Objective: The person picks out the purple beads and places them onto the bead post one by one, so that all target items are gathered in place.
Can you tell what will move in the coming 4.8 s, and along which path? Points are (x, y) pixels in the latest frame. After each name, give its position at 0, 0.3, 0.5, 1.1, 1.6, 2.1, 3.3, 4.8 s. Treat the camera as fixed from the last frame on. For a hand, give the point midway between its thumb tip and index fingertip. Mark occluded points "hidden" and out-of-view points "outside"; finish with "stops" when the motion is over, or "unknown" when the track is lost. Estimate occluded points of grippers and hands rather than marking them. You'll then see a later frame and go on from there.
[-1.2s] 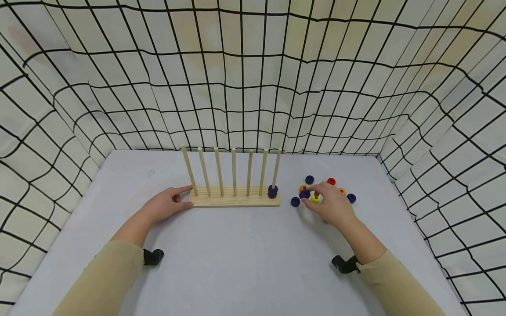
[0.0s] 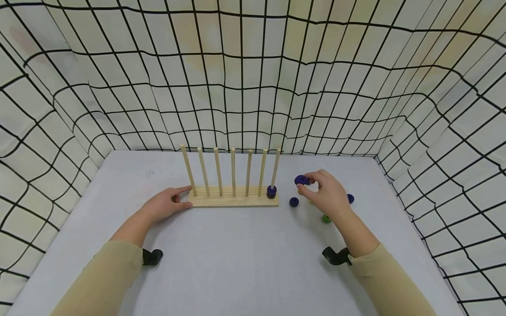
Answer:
purple bead: (300, 180) (299, 176) (297, 174) (291, 163) (288, 154) (284, 148) (278, 151) (272, 185)
right hand: (290, 182) (289, 178) (287, 175) (282, 165) (278, 156) (274, 150) (268, 152) (269, 152)

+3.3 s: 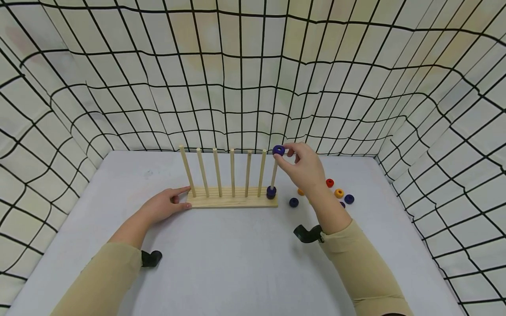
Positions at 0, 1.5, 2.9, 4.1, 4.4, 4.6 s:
purple bead: (278, 151) (272, 186) stops
right hand: (267, 153) (269, 152) (282, 164) (287, 180) (286, 186) (286, 188)

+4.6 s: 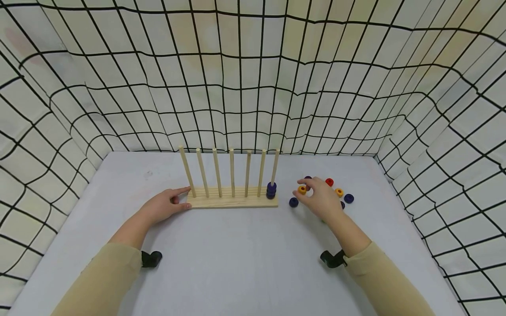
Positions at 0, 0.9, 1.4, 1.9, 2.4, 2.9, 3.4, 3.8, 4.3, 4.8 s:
purple bead: (293, 203) (293, 203) (293, 203) (294, 201) (294, 202) (294, 200) (294, 197) (294, 196) (293, 194) (292, 190)
right hand: (285, 188) (282, 198) (282, 200) (283, 202) (283, 202) (283, 201) (284, 198) (284, 197) (283, 195) (283, 192)

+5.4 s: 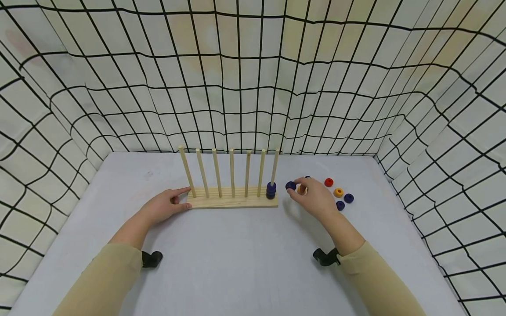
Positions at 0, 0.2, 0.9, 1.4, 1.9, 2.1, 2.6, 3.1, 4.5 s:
purple bead: (291, 186) (290, 184) (289, 176) (288, 171) (287, 163) (287, 159) (285, 152) (283, 149) (277, 152)
right hand: (281, 187) (280, 185) (279, 179) (277, 173) (277, 164) (277, 161) (275, 153) (273, 151) (266, 152)

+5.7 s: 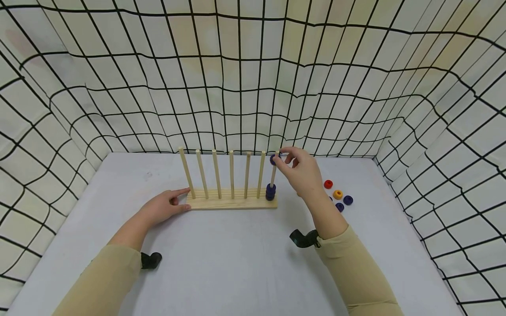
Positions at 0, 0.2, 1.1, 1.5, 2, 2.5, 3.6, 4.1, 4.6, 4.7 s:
purple bead: (275, 159) (271, 183) stops
right hand: (267, 155) (268, 155) (275, 155) (281, 157) (289, 160) (298, 164) (316, 176) (323, 182) (331, 187) (332, 188)

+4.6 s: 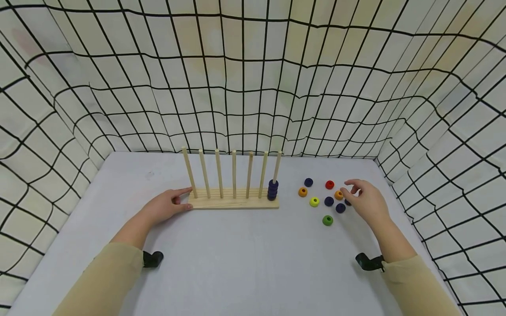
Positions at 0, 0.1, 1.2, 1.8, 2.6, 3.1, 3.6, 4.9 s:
purple bead: (348, 202) (348, 202) (348, 202) (349, 200) (350, 200) (351, 199) (352, 195) (344, 189)
right hand: (333, 187) (334, 188) (339, 197) (340, 199) (338, 201) (339, 199) (340, 196) (333, 190)

